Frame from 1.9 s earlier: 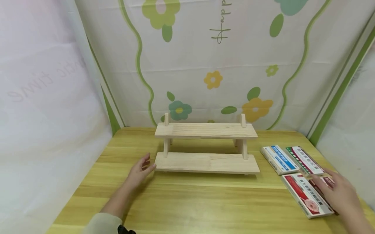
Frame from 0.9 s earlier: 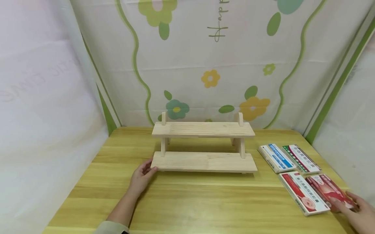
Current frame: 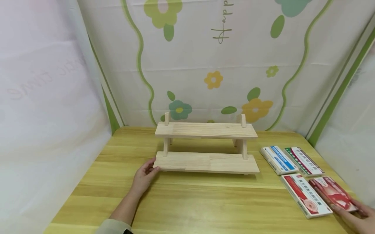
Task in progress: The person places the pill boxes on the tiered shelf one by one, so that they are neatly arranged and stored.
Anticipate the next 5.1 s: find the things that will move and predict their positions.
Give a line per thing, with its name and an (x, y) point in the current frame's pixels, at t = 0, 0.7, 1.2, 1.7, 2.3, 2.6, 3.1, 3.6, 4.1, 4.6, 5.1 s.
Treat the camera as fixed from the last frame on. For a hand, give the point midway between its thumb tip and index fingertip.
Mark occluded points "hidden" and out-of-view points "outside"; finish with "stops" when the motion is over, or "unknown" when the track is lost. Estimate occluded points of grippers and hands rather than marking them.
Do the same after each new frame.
red pill box: (332, 194) (325, 168) (298, 148) (267, 137) (234, 131) (219, 130) (197, 131) (186, 131) (184, 130) stops
right hand: (349, 205) (341, 178) (312, 157) (280, 144) (246, 136) (229, 135) (206, 134) (194, 133) (193, 133) (192, 131) (192, 130)

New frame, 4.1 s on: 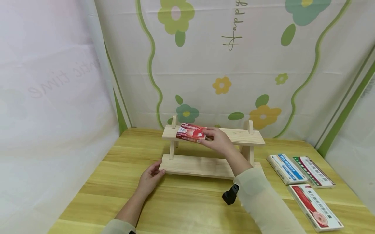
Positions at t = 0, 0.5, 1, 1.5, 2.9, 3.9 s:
right hand: (200, 136) (200, 135) (199, 133) (206, 133) (270, 158) (313, 192)

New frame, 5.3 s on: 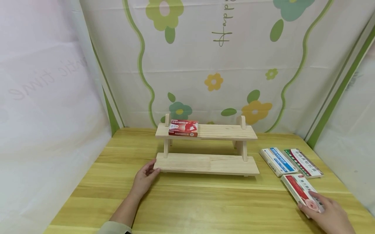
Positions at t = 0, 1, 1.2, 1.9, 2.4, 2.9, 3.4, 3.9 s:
white pill box with red stripe: (303, 194) (295, 161) (288, 154) (259, 139) (240, 136) (225, 134) (220, 134) (222, 133)
right hand: (309, 202) (300, 167) (292, 160) (262, 145) (244, 142) (229, 140) (226, 140) (230, 139)

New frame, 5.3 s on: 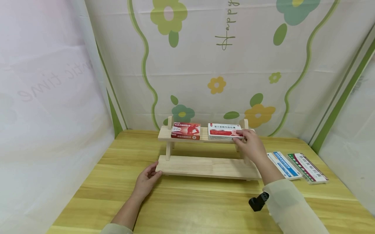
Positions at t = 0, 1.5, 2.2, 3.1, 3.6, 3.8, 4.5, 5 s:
blue and white pill box: (284, 165) (284, 165) (281, 165) (281, 165) (282, 165) (284, 163) (292, 150) (284, 136)
right hand: (236, 135) (284, 159) (289, 167) (290, 173) (292, 173) (294, 171) (304, 158) (297, 146)

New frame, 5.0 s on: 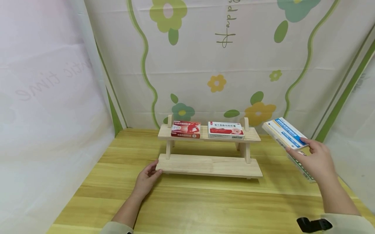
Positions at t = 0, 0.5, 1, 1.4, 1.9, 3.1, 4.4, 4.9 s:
blue and white pill box: (285, 135) (264, 128) (239, 128) (220, 132) (200, 140) (184, 163) stops
right hand: (298, 144) (276, 137) (251, 137) (232, 140) (213, 148) (194, 169) (195, 167) (196, 166)

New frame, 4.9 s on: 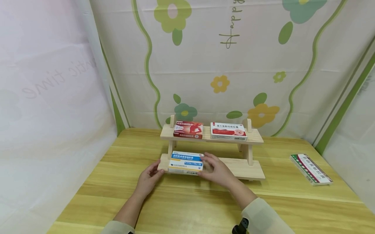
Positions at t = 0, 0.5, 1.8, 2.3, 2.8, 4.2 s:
white pill box with green and maroon stripes: (311, 169) (311, 169) (311, 169) (307, 165) (309, 168) (310, 161)
right hand: (198, 166) (209, 163) (282, 156) (303, 161) (317, 170) (323, 169)

